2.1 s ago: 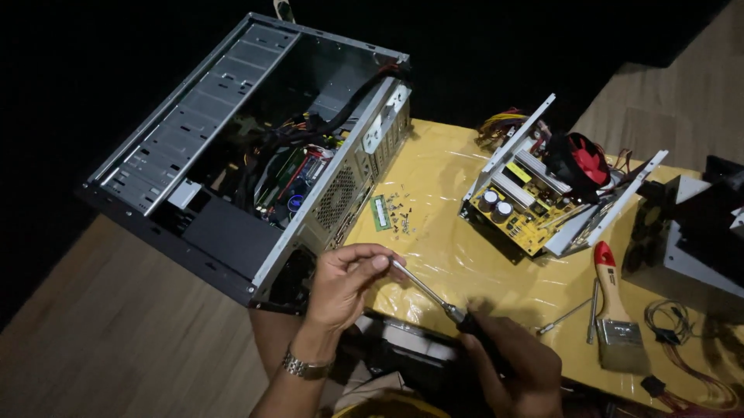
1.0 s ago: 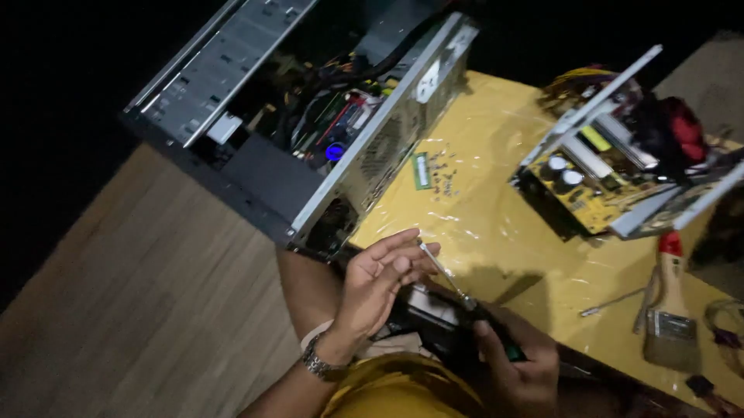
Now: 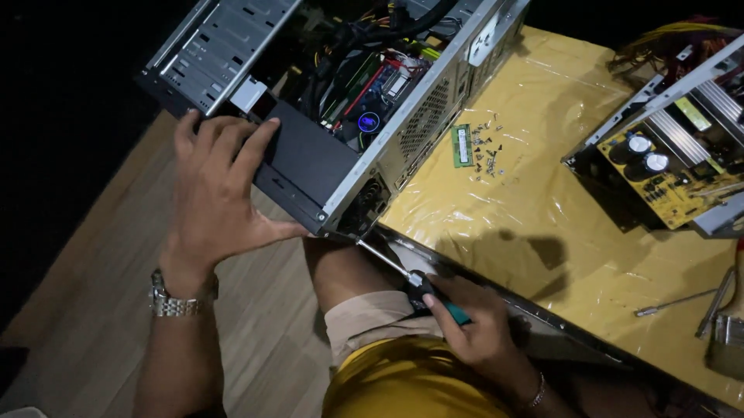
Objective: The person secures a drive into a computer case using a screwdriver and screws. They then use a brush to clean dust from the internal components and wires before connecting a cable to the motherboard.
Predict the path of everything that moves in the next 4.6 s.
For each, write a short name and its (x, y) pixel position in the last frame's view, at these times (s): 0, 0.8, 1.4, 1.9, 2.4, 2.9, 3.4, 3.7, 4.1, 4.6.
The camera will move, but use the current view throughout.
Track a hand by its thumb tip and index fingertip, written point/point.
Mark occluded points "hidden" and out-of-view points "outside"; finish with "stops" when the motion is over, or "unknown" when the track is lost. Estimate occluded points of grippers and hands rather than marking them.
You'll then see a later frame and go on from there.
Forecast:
left hand: (316, 238)/(274, 125) (326, 225)/(274, 120) (306, 223)/(267, 118) (311, 226)/(266, 115) (324, 224)/(274, 119) (324, 222)/(273, 121) (323, 226)/(274, 121) (322, 225)/(273, 120) (324, 216)/(279, 120) (326, 212)/(279, 121)
right hand: (428, 298)/(427, 282) (425, 301)/(424, 284) (426, 292)/(432, 287) (423, 307)/(432, 292) (427, 302)/(431, 285) (431, 300)/(437, 281) (430, 290)/(433, 279) (421, 314)/(435, 282) (423, 304)/(426, 284) (424, 300)/(424, 284)

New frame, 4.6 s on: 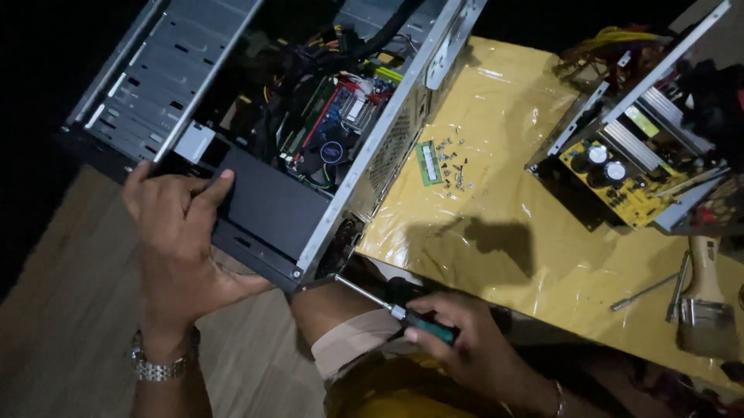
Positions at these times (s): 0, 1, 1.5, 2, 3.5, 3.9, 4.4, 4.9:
green-handled screwdriver: (401, 315) (409, 315) (528, 254) (530, 256) (512, 307) (504, 335) (482, 319) (439, 278)
small metal screw: hidden hidden hidden hidden (446, 260) (435, 292) (413, 275) (375, 240)
left hand: (293, 264)/(227, 177) (299, 286)/(233, 183) (465, 238)/(466, 228) (447, 173)/(457, 157) (442, 262)/(449, 255) (436, 294)/(441, 287) (410, 282)/(416, 269) (379, 247)/(389, 235)
right hand: (408, 331)/(405, 314) (418, 330)/(421, 313) (531, 274)/(538, 254) (528, 277)/(542, 256) (541, 335)/(525, 312) (525, 351)/(513, 333) (488, 343)/(495, 313) (448, 296)/(450, 279)

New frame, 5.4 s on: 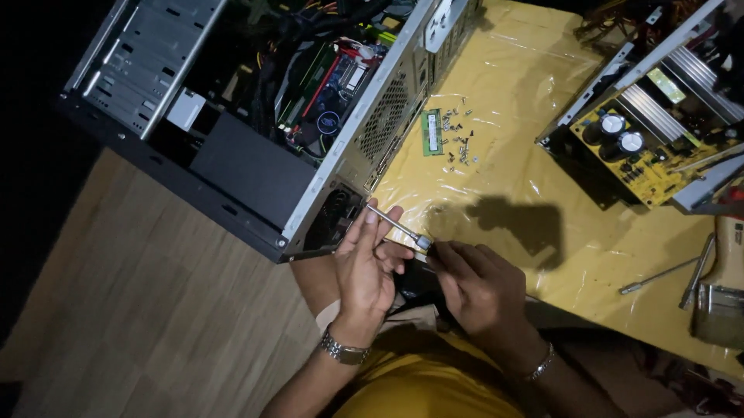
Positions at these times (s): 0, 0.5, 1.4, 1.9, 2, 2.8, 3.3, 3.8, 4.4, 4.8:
green-handled screwdriver: (427, 245) (425, 246) (420, 243) (420, 242) (418, 243) (423, 243) (424, 241) (427, 246) (416, 241) (400, 236)
open computer case: (273, 81) (273, 81) (273, 81) (273, 81) (273, 81) (273, 81) (273, 81) (273, 81) (254, 74) (255, 57)
small metal screw: (366, 204) (364, 206) (357, 204) (356, 206) (354, 203) (357, 203) (353, 199) (358, 199) (354, 192) (338, 184)
left hand: (372, 217)/(376, 200) (395, 230)/(398, 215) (442, 251)/(432, 248) (442, 250)/(435, 237) (441, 256)/(436, 233) (443, 245)/(438, 241) (435, 241)/(430, 239) (401, 284)/(407, 279) (254, 237)/(238, 236) (181, 196)/(182, 201)
right hand: (438, 264)/(433, 244) (435, 256)/(431, 239) (466, 273)/(466, 258) (460, 278)/(461, 268) (462, 274)/(462, 260) (460, 267)/(462, 285) (453, 280)/(467, 251) (449, 291)/(456, 255) (437, 274)/(449, 248) (416, 275)/(434, 244)

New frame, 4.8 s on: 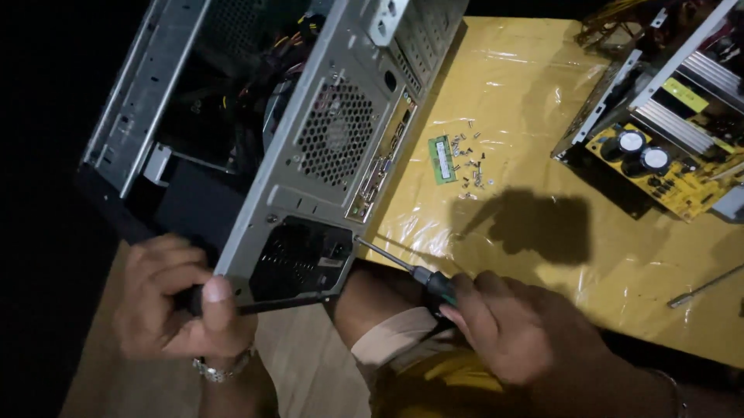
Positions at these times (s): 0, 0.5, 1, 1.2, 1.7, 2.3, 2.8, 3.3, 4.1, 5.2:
green-handled screwdriver: (424, 276) (438, 277) (567, 264) (558, 259) (556, 265) (559, 263) (562, 258) (564, 254) (560, 250) (552, 257)
open computer case: (265, 122) (275, 124) (281, 124) (284, 121) (290, 120) stops
small metal screw: (357, 238) (372, 242) hidden hidden hidden hidden hidden hidden hidden hidden
left hand: (214, 278)/(215, 275) (256, 279)/(252, 282) (321, 291)/(311, 288) (306, 304)/(293, 290) (472, 201)/(472, 190) (458, 192)/(466, 162) (476, 192)/(479, 179) (464, 178)/(466, 164) (473, 181)/(477, 150) (469, 185)/(474, 184)
right hand: (446, 314)/(460, 281) (466, 316)/(471, 297) (589, 299)/(589, 291) (580, 292)/(597, 305) (570, 294)/(589, 271) (575, 293)/(593, 272) (574, 286)/(594, 274) (577, 285)/(592, 265) (570, 279)/(584, 262) (565, 287)/(583, 267)

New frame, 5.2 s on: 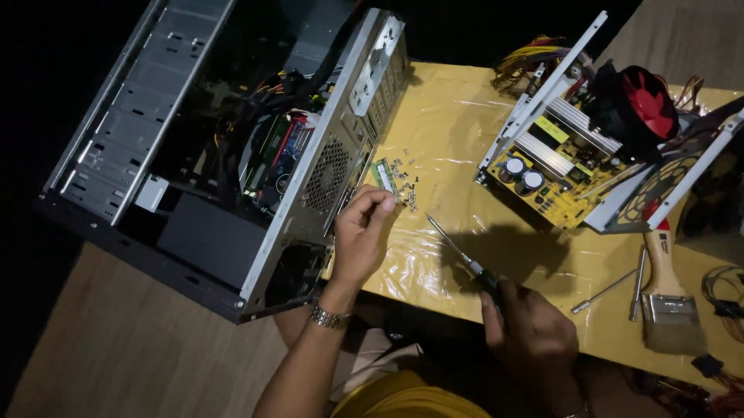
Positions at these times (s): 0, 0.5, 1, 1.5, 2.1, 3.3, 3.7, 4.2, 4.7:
green-handled screwdriver: (477, 269) (476, 270) (475, 269) (473, 271) (475, 269) (478, 282) (497, 336) (486, 342) (483, 352)
small metal screw: hidden hidden hidden hidden hidden hidden hidden (384, 261) (387, 292)
left hand: (393, 202)/(400, 201) (396, 203)/(394, 187) (394, 186)/(395, 174) (392, 193)/(393, 181) (394, 186)/(391, 158) (403, 225)/(402, 217) (387, 257)/(384, 260) (382, 265)/(387, 258) (388, 300)/(386, 285)
right hand: (488, 297)/(501, 278) (488, 298)/(501, 279) (485, 296)/(486, 302) (483, 293)/(494, 293) (485, 298)/(483, 294) (489, 306)/(504, 290) (519, 362)/(522, 344) (518, 379)/(515, 353) (519, 387)/(509, 358)

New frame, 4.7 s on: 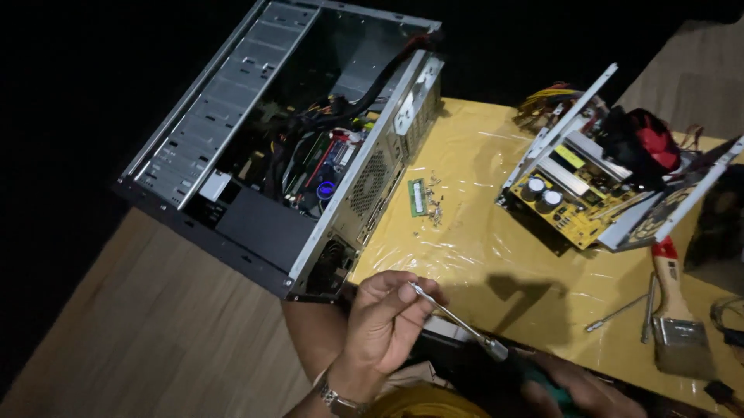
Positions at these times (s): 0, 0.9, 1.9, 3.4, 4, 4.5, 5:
green-handled screwdriver: (499, 351) (385, 335) (413, 325) (399, 349) (405, 350) (401, 348) (428, 368)
small metal screw: (413, 284) (307, 286) (330, 288) (321, 299) (319, 299) (317, 300) (341, 315)
left hand: (414, 292)/(412, 279) (314, 295)/(323, 281) (292, 309)/(228, 205) (279, 289)/(230, 197) (353, 297)/(348, 296) (255, 253)/(268, 195) (271, 258)/(285, 192)
right hand: (532, 384)/(523, 358) (410, 364)/(412, 337) (457, 368)/(441, 332) (417, 355)/(410, 334) (459, 379)/(438, 348) (444, 361)/(436, 347) (481, 387)/(480, 348)

